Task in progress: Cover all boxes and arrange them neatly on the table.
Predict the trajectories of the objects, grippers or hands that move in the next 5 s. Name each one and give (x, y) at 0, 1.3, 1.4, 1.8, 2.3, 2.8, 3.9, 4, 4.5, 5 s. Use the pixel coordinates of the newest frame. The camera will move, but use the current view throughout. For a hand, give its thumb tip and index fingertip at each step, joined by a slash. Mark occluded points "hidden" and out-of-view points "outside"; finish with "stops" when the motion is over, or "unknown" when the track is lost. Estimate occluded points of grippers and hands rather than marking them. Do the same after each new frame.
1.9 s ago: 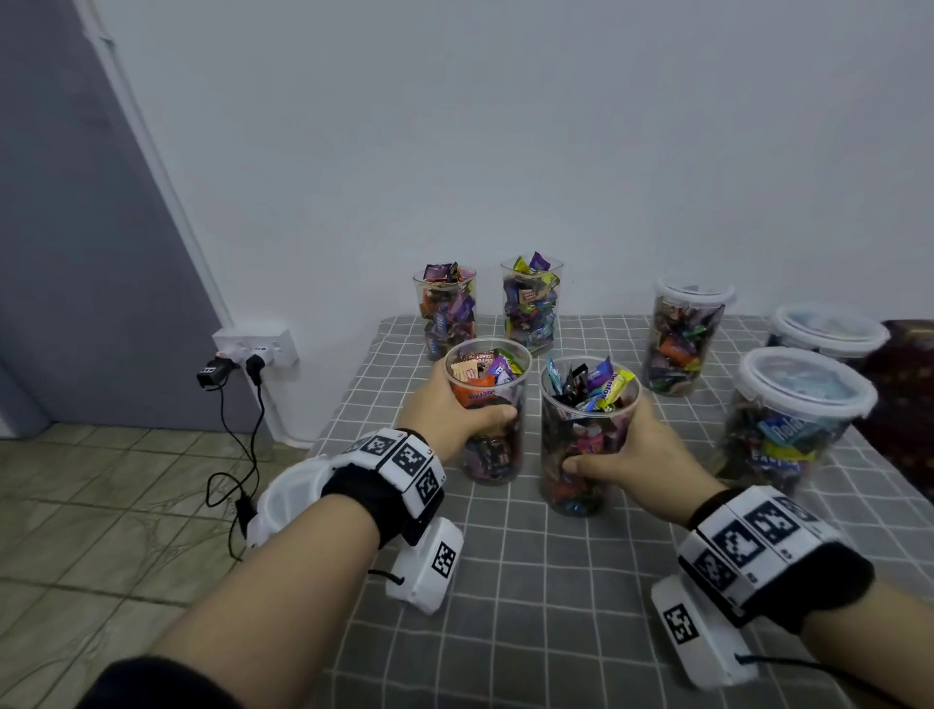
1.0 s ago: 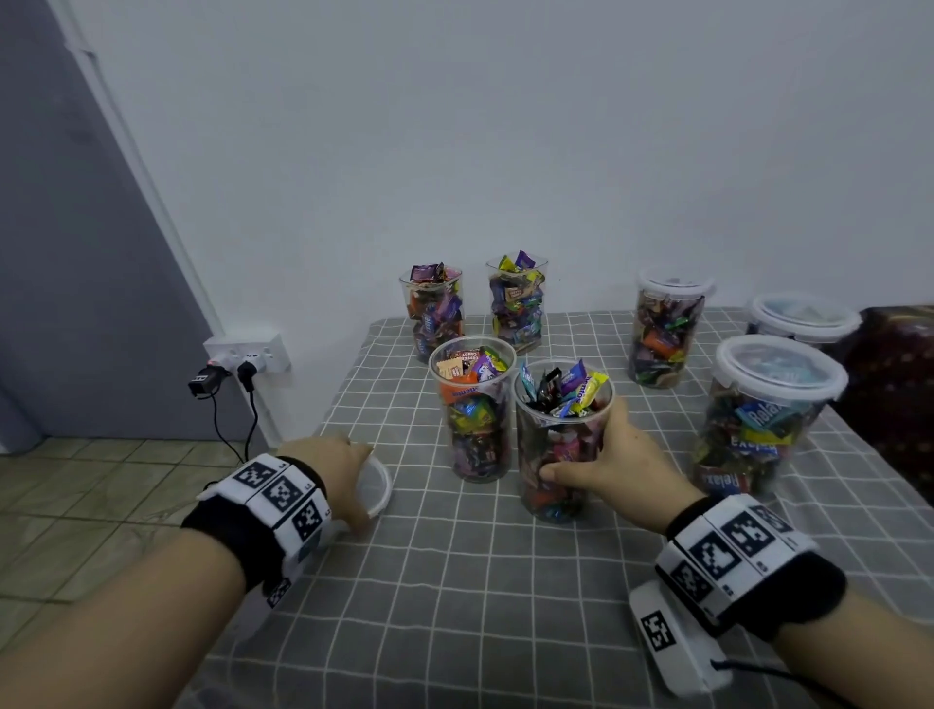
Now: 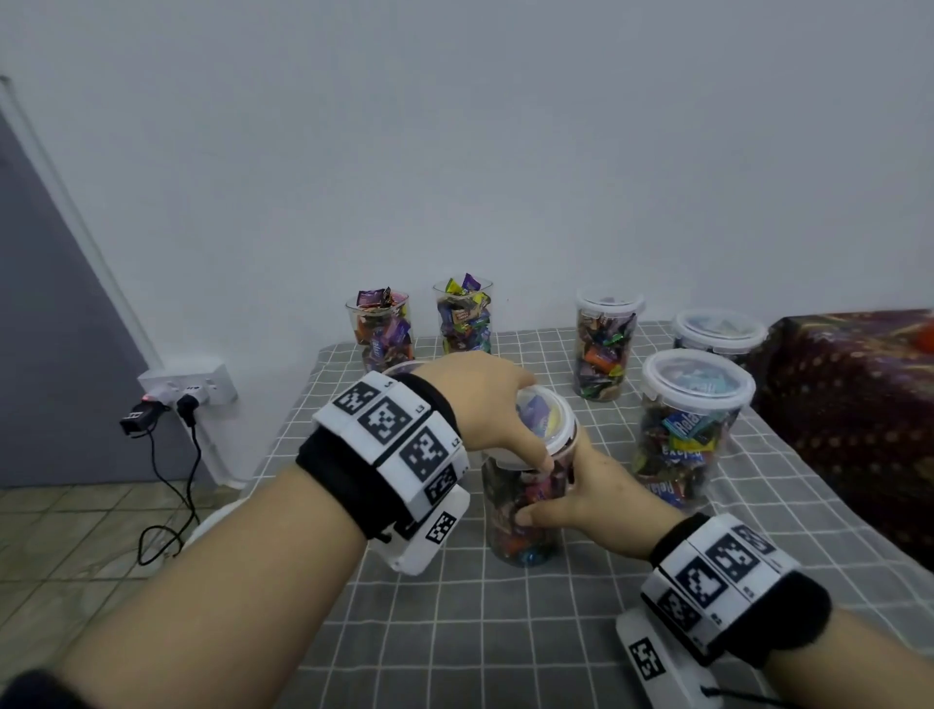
round clear candy jar: (525, 494) (523, 491) (523, 491) (523, 491) (523, 467) (566, 392) stops
round clear candy jar: (415, 419) (415, 419) (415, 419) (415, 419) (420, 433) (420, 432) (470, 466) stops
round clear lid: (531, 420) (524, 422) (524, 421) (525, 419) (522, 401) (573, 336) stops
round clear lid: hidden (234, 541) (234, 541) (234, 541) (234, 541) (234, 541) (234, 541) (234, 541) (255, 528) (325, 435)
left hand: (557, 458)/(539, 374) (481, 436)/(499, 420) (483, 437)/(498, 417) (490, 450)/(492, 415) (439, 406)/(415, 361) (448, 414)/(386, 364) (496, 475)/(447, 408) (460, 485)/(396, 406) (278, 580)/(249, 506) (367, 476)/(331, 399)
right hand: (513, 519)/(532, 418) (514, 482)/(542, 395) (514, 482)/(542, 395) (512, 480)/(541, 395) (510, 454)/(541, 381) (547, 370)/(604, 333) (459, 490)/(484, 402) (461, 485)/(485, 405) stops

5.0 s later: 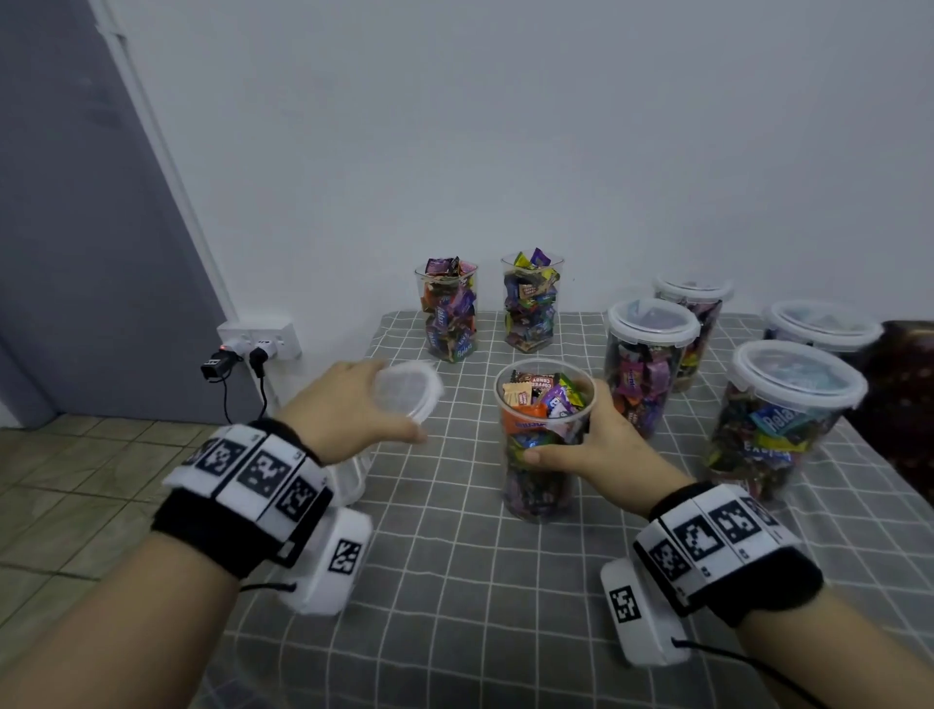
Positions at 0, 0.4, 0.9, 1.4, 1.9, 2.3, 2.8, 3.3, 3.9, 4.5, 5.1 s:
round clear candy jar: (541, 439) (544, 448) (545, 452) (547, 451) (541, 450) (541, 448) (535, 384) (584, 315) (593, 314) stops
round clear lid: (403, 392) (555, 376) (559, 382) (550, 387) (547, 385) (543, 384) (538, 330) (587, 283) (599, 272) stops
left hand: (439, 436)/(404, 359) (572, 428)/(540, 330) (575, 431)/(541, 336) (572, 449)/(532, 337) (517, 411)/(525, 380) (526, 411)/(521, 383) (470, 344)/(457, 317) (445, 309)/(410, 290) (456, 302)/(401, 278) (462, 302)/(423, 286) (461, 307)/(425, 293)
right hand: (524, 456)/(556, 385) (520, 460)/(558, 381) (518, 461)/(558, 379) (521, 453)/(562, 359) (519, 456)/(565, 364) (520, 454)/(563, 364) (513, 380)/(564, 321) (555, 309)/(629, 292) (564, 297)/(644, 292) (503, 302)/(560, 284) (499, 304)/(543, 289)

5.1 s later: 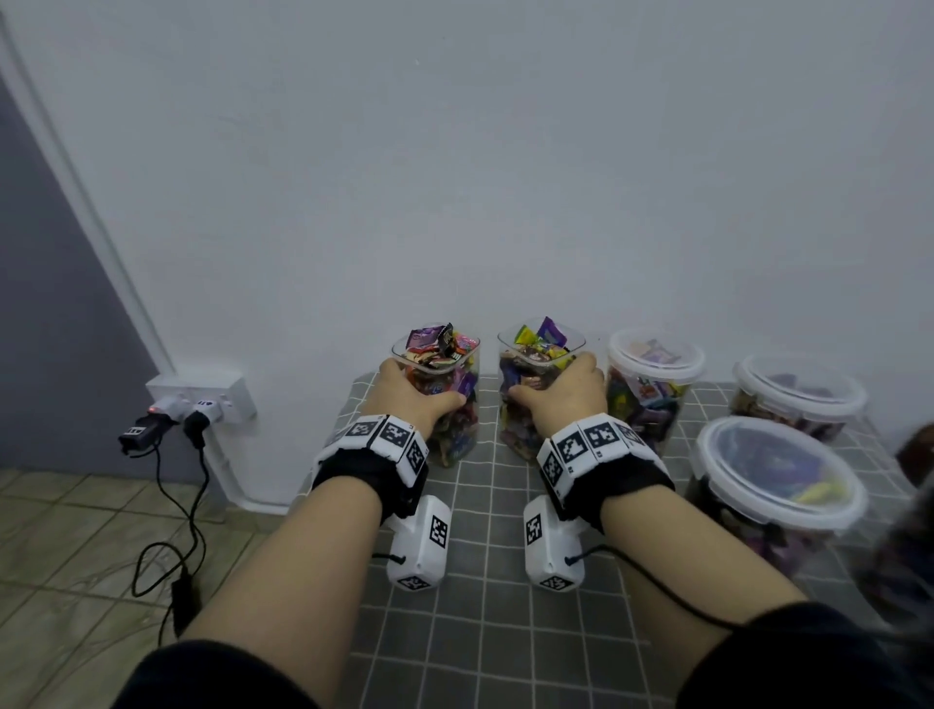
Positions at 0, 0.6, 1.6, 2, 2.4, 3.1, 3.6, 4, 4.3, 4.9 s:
square clear candy box: (441, 395) (454, 469) outside outside stops
square clear candy box: (536, 387) (544, 474) outside outside outside outside outside outside outside outside
left hand: (460, 394)/(409, 368) (477, 467)/(419, 415) outside/(429, 577) outside/(256, 638) outside/(246, 676) outside/(434, 464) outside/(721, 530) outside/(740, 567) outside/(761, 606) outside/(827, 682)
right hand: (512, 388)/(570, 366) (522, 491)/(578, 435) outside/(673, 645) outside/(670, 639) outside/(674, 643) outside/(658, 665) outside/(683, 644) outside/(683, 641) outside/(683, 660) outside/(668, 669)

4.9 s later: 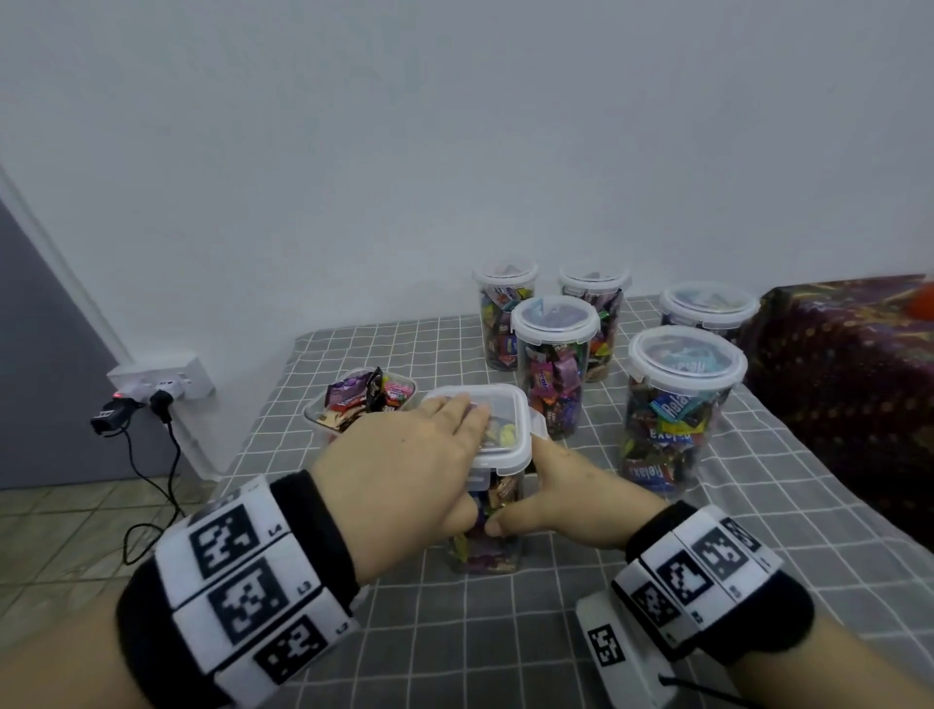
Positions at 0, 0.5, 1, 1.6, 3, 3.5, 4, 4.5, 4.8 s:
square clear candy box: (362, 409) (362, 409) (362, 409) (362, 409) (362, 409) (362, 409) (356, 462) (355, 462) (359, 472)
square clear candy box: (487, 497) (481, 502) (483, 499) (481, 504) (529, 467) (542, 441) stops
square clear clip lid: (479, 424) (480, 427) (483, 426) (493, 445) (533, 399) (552, 389) stops
square clear clip lid: (230, 554) (230, 554) (230, 554) hidden hidden (234, 551) (227, 531) (177, 466) (236, 429)
left hand: (487, 469)/(512, 374) (498, 486)/(516, 356) (489, 486)/(510, 378) (500, 486)/(564, 411) (379, 464)/(357, 380) (252, 564)/(246, 515) (239, 524)/(231, 546) (160, 398)/(184, 406) (238, 328)/(253, 359)
right hand: (485, 525)/(479, 424) (487, 525)/(481, 421) (487, 524)/(490, 418) (487, 526)/(490, 418) (525, 498)/(554, 407) (504, 546)/(564, 548) (354, 481)/(414, 386) (343, 475)/(395, 393) (352, 486)/(395, 397)

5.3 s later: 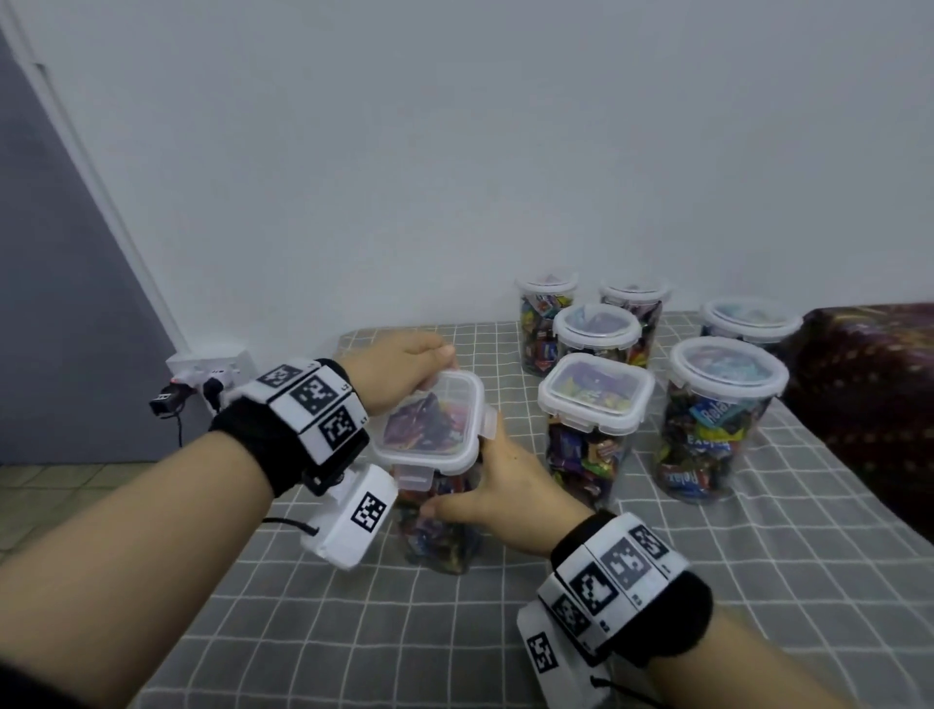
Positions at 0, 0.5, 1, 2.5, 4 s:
left hand: (452, 348)/(445, 377) (461, 358)/(449, 387) (466, 366)/(437, 394) (447, 401)/(410, 385) (437, 487)/(393, 378)
right hand: (418, 507)/(446, 412) (423, 508)/(451, 408) (421, 510)/(456, 407) (420, 509)/(449, 427) (441, 518)/(456, 416)

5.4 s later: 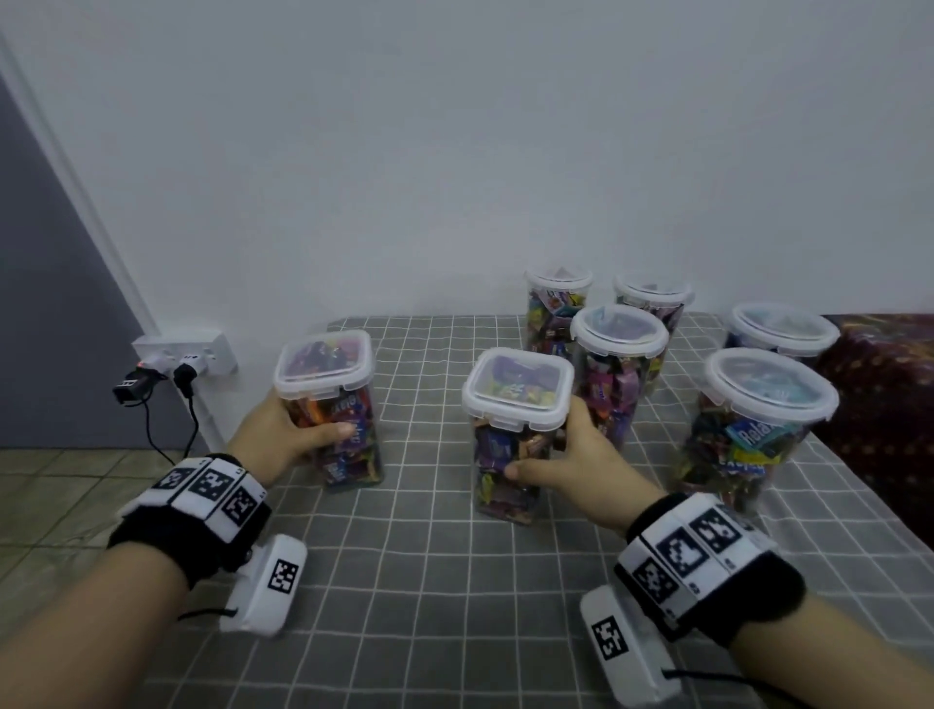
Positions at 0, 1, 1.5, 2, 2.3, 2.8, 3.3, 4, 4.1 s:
round clear candy jar: (611, 382) (611, 382) (611, 382) (611, 382) (611, 382) (609, 378) (527, 358) (471, 326) (470, 324)
square clear candy box: (334, 418) (324, 333) stops
square clear candy box: (514, 446) (395, 334) (390, 331) stops
round clear lid: (619, 327) (619, 327) (619, 327) (619, 327) (619, 327) (617, 327) (528, 310) (470, 282) (468, 280)
square clear clip lid: (518, 384) (390, 287) (384, 283) stops
square clear clip lid: (324, 361) (315, 286) stops
left hand: (356, 428)/(341, 382) (330, 332)/(323, 312) (339, 334)/(322, 316) (317, 389)/(299, 392) (430, 384)/(415, 371) (637, 400)/(590, 337) (555, 366)/(509, 328) (491, 327)/(451, 301) (489, 325)/(451, 298)
right hand: (503, 465)/(532, 390) (390, 346)/(403, 303) (392, 354)/(399, 313) (440, 374)/(452, 332) (492, 372)/(497, 343) (611, 391)/(627, 343) (590, 320)/(612, 303) (546, 292)/(584, 285) (537, 299)/(577, 285)

